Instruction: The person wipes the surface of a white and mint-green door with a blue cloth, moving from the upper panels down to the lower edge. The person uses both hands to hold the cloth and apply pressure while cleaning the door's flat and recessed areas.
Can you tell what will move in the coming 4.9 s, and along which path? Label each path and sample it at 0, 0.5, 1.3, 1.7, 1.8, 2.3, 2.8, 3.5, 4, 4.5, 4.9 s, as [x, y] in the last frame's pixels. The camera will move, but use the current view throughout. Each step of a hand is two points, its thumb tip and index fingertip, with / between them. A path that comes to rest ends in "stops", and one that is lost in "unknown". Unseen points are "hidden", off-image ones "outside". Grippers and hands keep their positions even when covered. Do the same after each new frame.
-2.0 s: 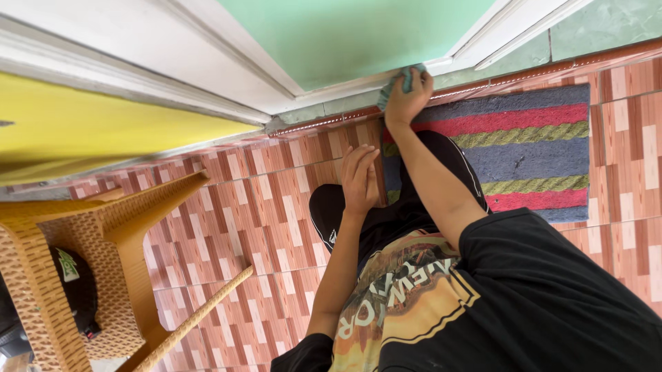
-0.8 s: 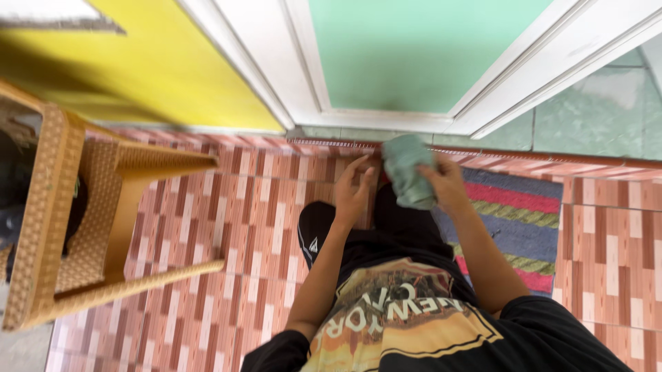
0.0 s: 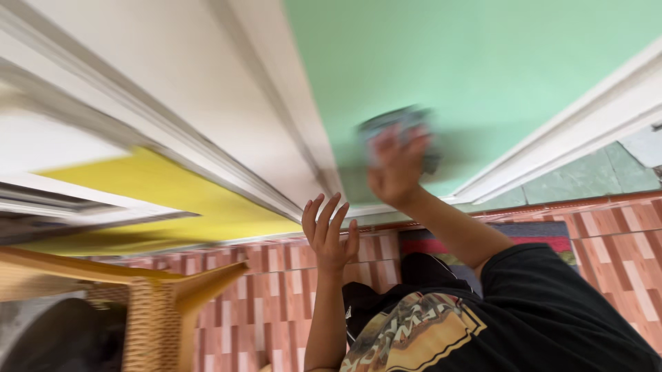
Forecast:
blue cloth: [397, 136] [533, 87] [633, 31] outside [431, 90] outside [387, 153] [346, 176] [367, 85] [379, 156] [380, 130]
left hand: [352, 215]/[346, 203] [344, 171]/[316, 149] [332, 144]/[318, 125] [335, 151]/[325, 135] [338, 152]/[333, 136] [339, 161]/[330, 151] [325, 191]/[298, 176] [330, 210]/[282, 178] [322, 209]/[276, 181] [335, 194]/[315, 178] [331, 182]/[318, 165]
right hand: [375, 162]/[375, 138] [478, 114]/[534, 87] [595, 43]/outside [453, 21]/outside [392, 117]/[387, 97] [387, 21]/outside [365, 175]/[346, 167] [334, 200]/[315, 194] [344, 112]/[318, 99] [355, 181]/[337, 168] [348, 150]/[342, 141]

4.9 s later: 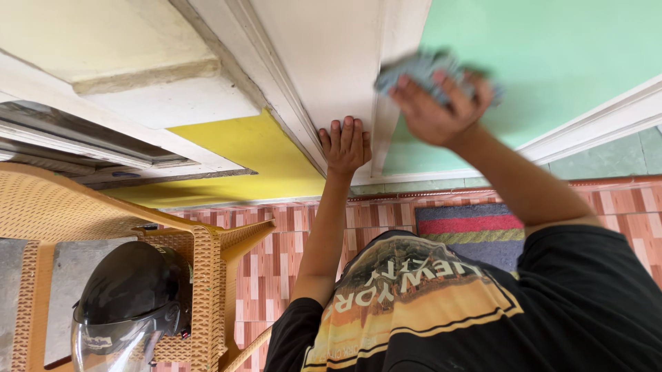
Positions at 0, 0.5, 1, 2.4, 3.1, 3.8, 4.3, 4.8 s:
blue cloth: [434, 79] [412, 143] [422, 79] outside outside outside [524, 15] outside
left hand: [365, 133]/[355, 115] [363, 133]/[354, 117] [364, 132]/[356, 114] [465, 90]/[446, 55] [467, 82]/[450, 56] [461, 84]/[446, 57] [452, 89]/[441, 62] [428, 121]/[409, 96]
right hand: [397, 99]/[394, 88] [388, 153]/[381, 148] [403, 97]/[394, 86] [568, 28]/outside outside outside [488, 37]/[483, 20] outside

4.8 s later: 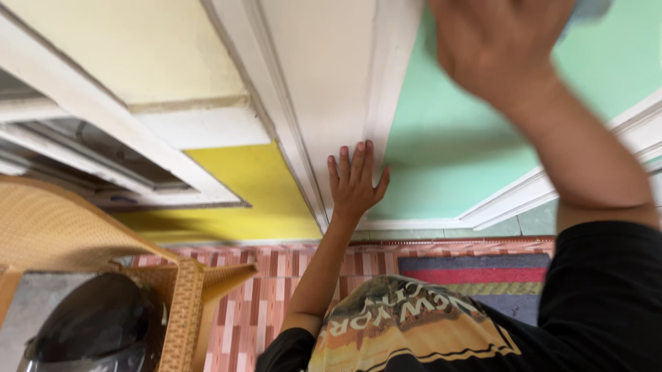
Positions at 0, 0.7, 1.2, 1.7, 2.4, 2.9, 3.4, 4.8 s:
blue cloth: [553, 10] [421, 112] [364, 207] [362, 225] [381, 218] [417, 227] [389, 215] [487, 189]
left hand: [385, 166]/[367, 142] [361, 223]/[357, 209] [344, 260]/[344, 251] [357, 281]/[357, 275] [380, 275]/[381, 271] [382, 259]/[379, 249] [386, 234]/[386, 216] [410, 241]/[415, 235]
right hand: [459, 22]/[433, 8] [396, 136]/[389, 127] [352, 215]/[338, 211] [360, 236]/[344, 233] [377, 225]/[368, 219] [415, 221]/[416, 217] [386, 225]/[385, 219] [481, 189]/[494, 185]

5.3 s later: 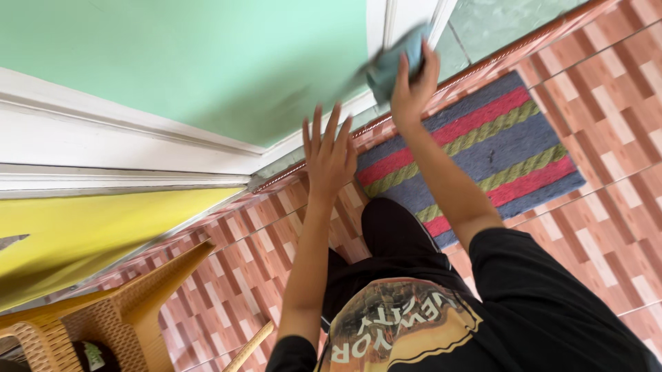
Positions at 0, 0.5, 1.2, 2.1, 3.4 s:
blue cloth: [398, 64] [402, 54] [364, 65] [223, 101] [158, 68]
left hand: [347, 134]/[349, 114] [347, 54]/[372, 23] [288, 130]/[289, 102] [180, 158]/[150, 148] [176, 181]/[130, 162]
right hand: [403, 60]/[419, 45] [397, 58]/[415, 39] [359, 78]/[372, 54] [179, 133]/[158, 127] [136, 91]/[113, 47]

